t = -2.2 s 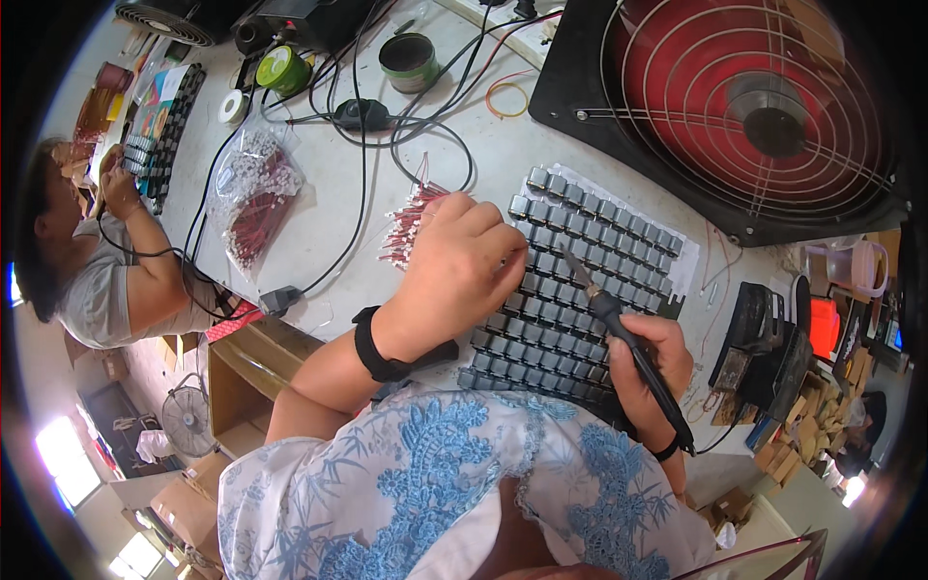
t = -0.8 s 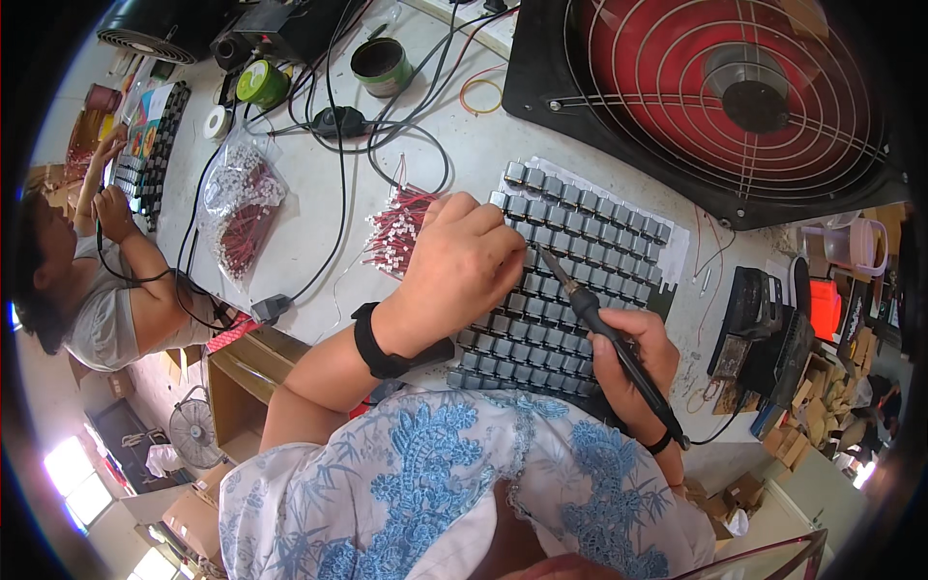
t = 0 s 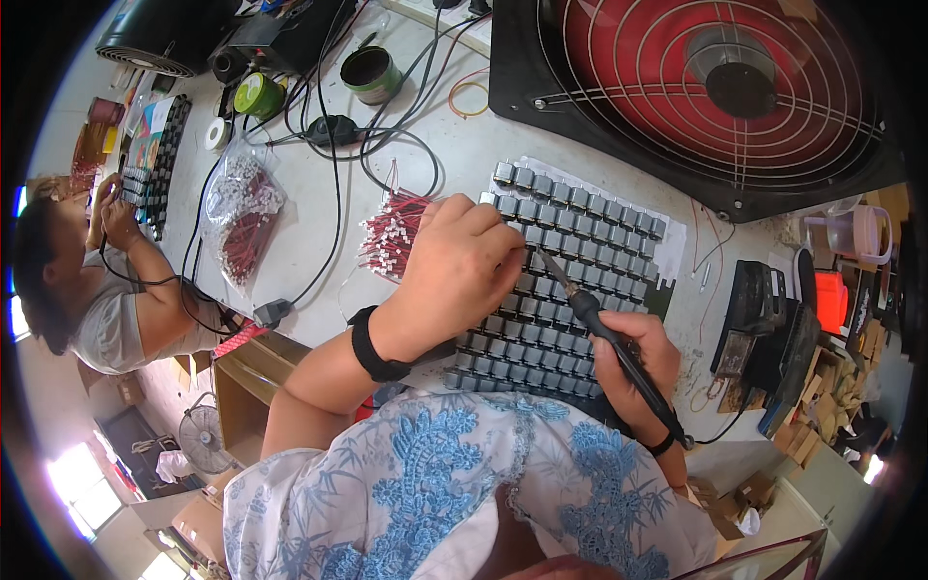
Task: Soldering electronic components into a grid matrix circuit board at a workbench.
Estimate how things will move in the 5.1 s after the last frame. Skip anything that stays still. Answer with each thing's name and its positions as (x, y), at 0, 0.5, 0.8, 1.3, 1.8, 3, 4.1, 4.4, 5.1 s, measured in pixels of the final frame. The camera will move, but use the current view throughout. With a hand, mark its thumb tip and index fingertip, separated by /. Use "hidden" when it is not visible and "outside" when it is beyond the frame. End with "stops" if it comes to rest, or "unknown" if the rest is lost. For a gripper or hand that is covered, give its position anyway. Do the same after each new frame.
black soldering iron: (605, 332) (598, 325) (602, 326) (608, 330) (606, 332) (625, 334) (630, 338) (627, 338) (620, 312)
thin solder wire: (529, 248) (522, 246) (518, 243) (533, 246) (534, 248) (554, 248) (561, 251) (560, 250) (587, 342)
left hand: (510, 253)/(517, 244) (502, 255)/(509, 247) (502, 252)/(508, 244) (513, 256)/(523, 248) (514, 257)/(523, 252) (535, 256)/(542, 248) (543, 257)/(548, 249) (543, 261)/(548, 251) (550, 360)/(577, 346)
right hand: (593, 344)/(606, 316) (585, 340)/(597, 311) (589, 341)/(602, 312) (594, 342)/(606, 314) (593, 345)/(606, 317) (616, 347)/(631, 321) (619, 347)/(634, 322) (613, 349)/(628, 323) (589, 352)/(601, 326)

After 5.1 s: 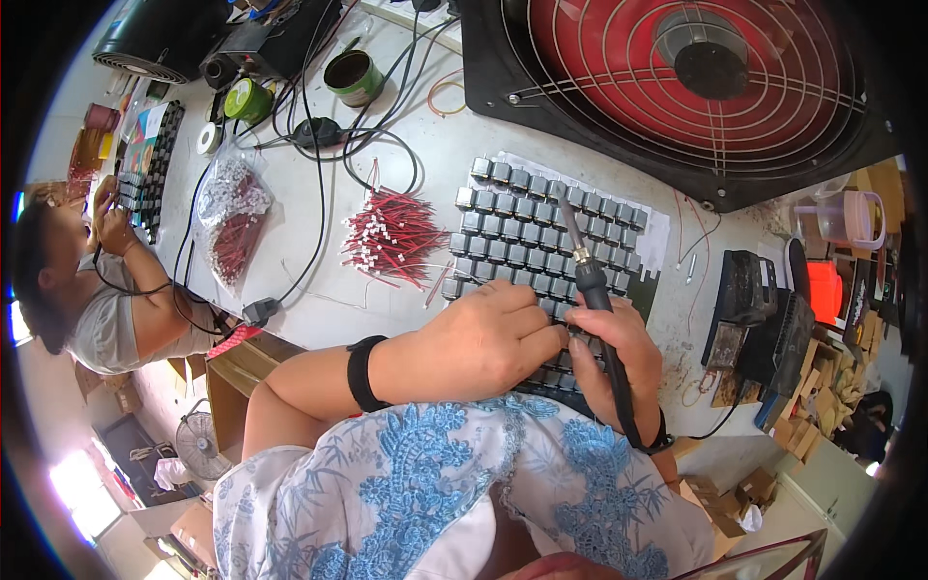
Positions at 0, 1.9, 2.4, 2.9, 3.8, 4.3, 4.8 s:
black soldering iron: (599, 302) (622, 332) (620, 331) (629, 334) (633, 338) stops
thin solder wire: (567, 333) (508, 271) (509, 270) (519, 270) (538, 268) (538, 267) (551, 265)
left hand: (530, 353)/(557, 337) (487, 281)/(491, 276) (487, 280)/(490, 274) (497, 278)/(504, 273) (515, 272)/(522, 269) (514, 272)/(523, 268) (525, 272)/(538, 267)
right hand: (570, 344)/(579, 315) (612, 341)/(628, 322) (610, 340)/(626, 323) (622, 341)/(637, 326) (626, 345)/(640, 330) (621, 345)/(635, 329) (632, 347)/(646, 332)

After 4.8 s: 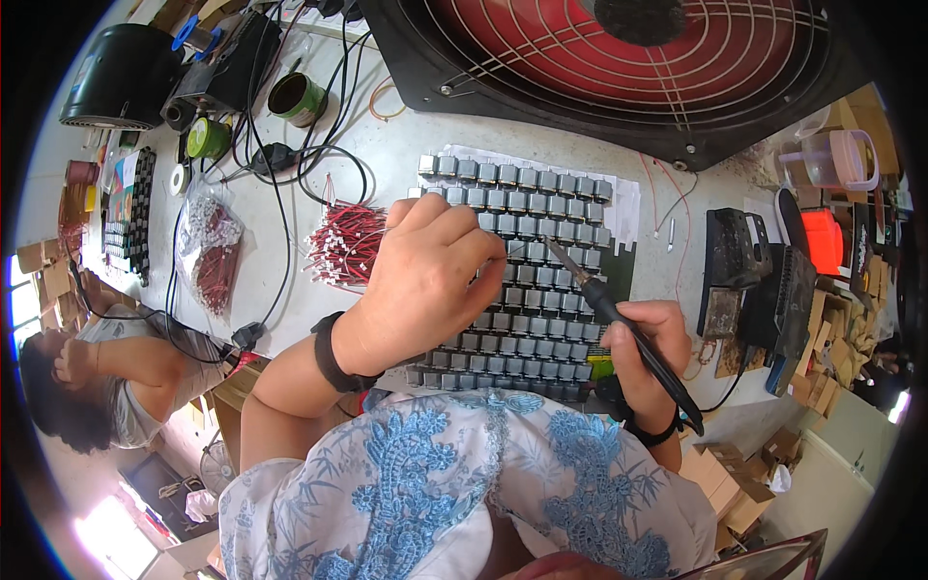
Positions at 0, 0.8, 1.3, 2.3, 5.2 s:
black soldering iron: (618, 319) (628, 322) (625, 321) (636, 324) (656, 330)
thin solder wire: (509, 252) (527, 251) (527, 250) (537, 247) (588, 244)
left hand: (485, 263)/(494, 257) (503, 260)/(514, 256) (500, 261)/(511, 257) (510, 254)/(524, 250) (570, 251)/(577, 247)
right hand: (612, 327)/(625, 309) (622, 330)/(635, 312) (616, 330)/(631, 312) (623, 332)/(638, 312) (646, 339)/(661, 323)

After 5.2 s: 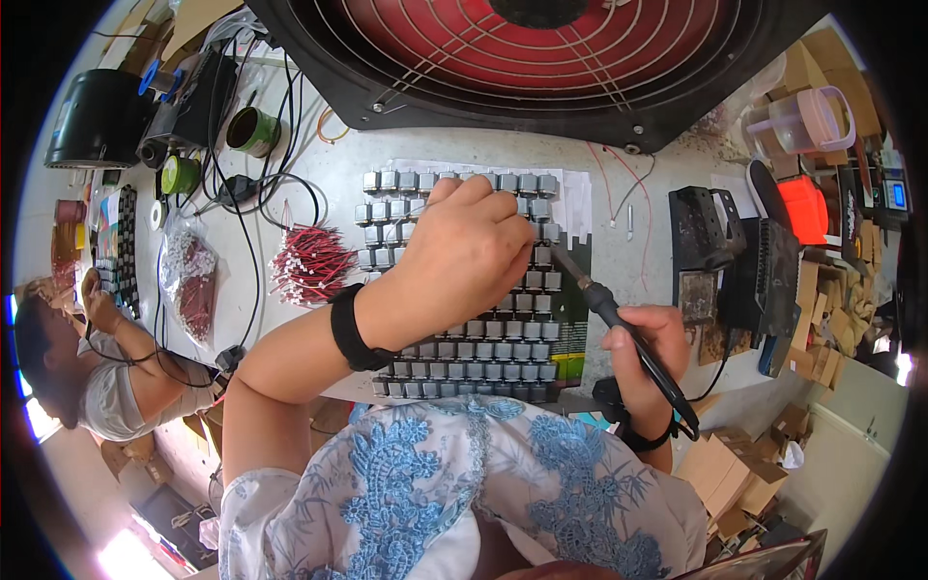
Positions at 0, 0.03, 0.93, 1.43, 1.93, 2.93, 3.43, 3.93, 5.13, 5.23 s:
black soldering iron: (619, 322) (620, 322) (628, 324) (626, 322) (612, 321) (622, 301) (624, 298) (611, 301) (615, 299) (605, 295)
thin solder wire: (534, 241) (534, 241) (554, 239) (538, 231) (513, 225) (542, 213) (537, 208) (530, 213) (493, 203) (494, 205)
left hand: (517, 251)/(521, 246) (518, 251)/(521, 246) (537, 251)/(541, 246) (517, 240)/(525, 231) (494, 234)/(501, 225) (528, 224)/(530, 217) (520, 221)/(526, 213) (513, 224)/(520, 216) (482, 216)/(489, 206) (480, 221)/(486, 209)
right hand: (610, 332)/(624, 315) (609, 332)/(624, 314) (617, 334)/(634, 316) (616, 334)/(631, 315) (601, 331)/(616, 311) (615, 306)/(628, 292) (613, 302)/(626, 290) (599, 308)/(615, 292) (610, 309)/(625, 290) (600, 306)/(615, 286)

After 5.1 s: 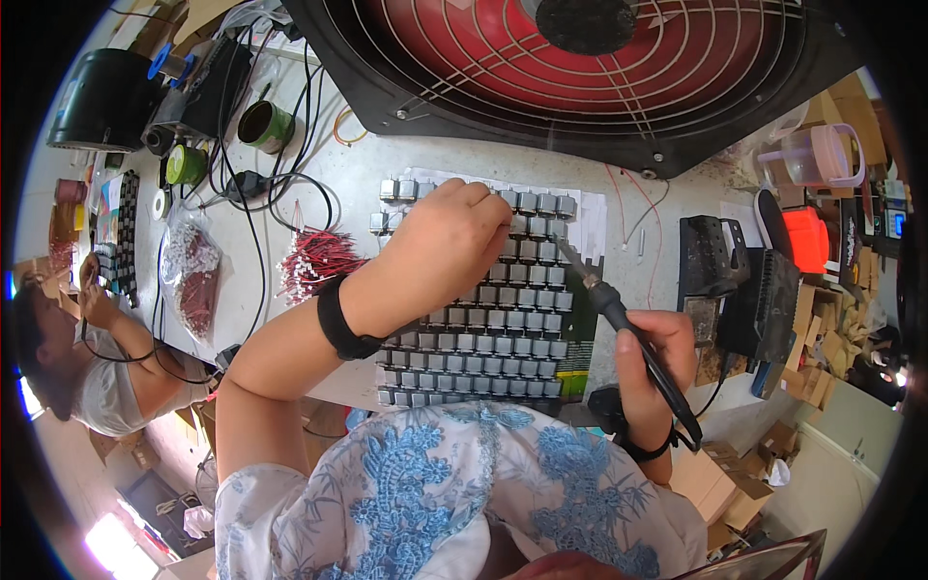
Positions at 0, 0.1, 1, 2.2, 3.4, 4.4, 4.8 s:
black soldering iron: (625, 323) (615, 319) (651, 314) (641, 299) (625, 294) (622, 293) (614, 288)
thin solder wire: (512, 220) (512, 223) (513, 200) (569, 211) (556, 210) (536, 201) (539, 205)
left hand: (500, 233)/(507, 224) (497, 237)/(504, 227) (500, 219)/(509, 207) (555, 222)/(560, 213) (539, 219)/(545, 208) (519, 211)/(526, 201) (523, 217)/(531, 206)
right hand: (619, 333)/(635, 315) (609, 329)/(625, 312) (643, 322)/(657, 306) (635, 296)/(648, 288) (619, 297)/(633, 286) (615, 299)/(629, 285) (606, 294)/(620, 281)

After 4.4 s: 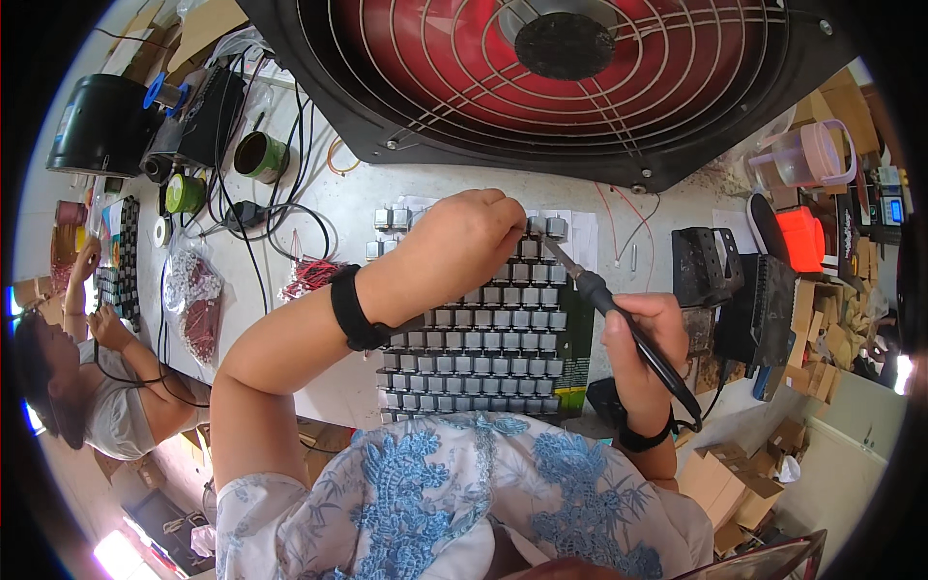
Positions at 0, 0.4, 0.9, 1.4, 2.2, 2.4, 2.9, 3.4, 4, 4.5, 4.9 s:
black soldering iron: (613, 310) (606, 306) (606, 307) (599, 309) (576, 311) (619, 303) (613, 309) (606, 308) (603, 305) (595, 303) (594, 301)
thin solder wire: (526, 223) (529, 227) (520, 222) (526, 228) (556, 332) (524, 332) (470, 258) (479, 254) (482, 251) (465, 249) (469, 249)
left hand: (510, 234)/(516, 224) (514, 240)/(521, 229) (508, 241)/(514, 228) (512, 245)/(517, 231) (521, 366)/(544, 337) (485, 346)/(496, 335) (447, 272)/(452, 266) (459, 267)/(467, 261) (460, 262)/(468, 257) (441, 260)/(448, 256) (449, 260)/(452, 257)
right hand: (607, 317)/(620, 302) (598, 312)/(611, 298) (599, 314)/(613, 299) (589, 316)/(605, 299) (551, 349)/(561, 326) (585, 336)/(600, 319) (609, 311)/(621, 293) (599, 308)/(616, 301) (595, 307)/(612, 298) (587, 306)/(605, 297) (585, 304)/(602, 294)

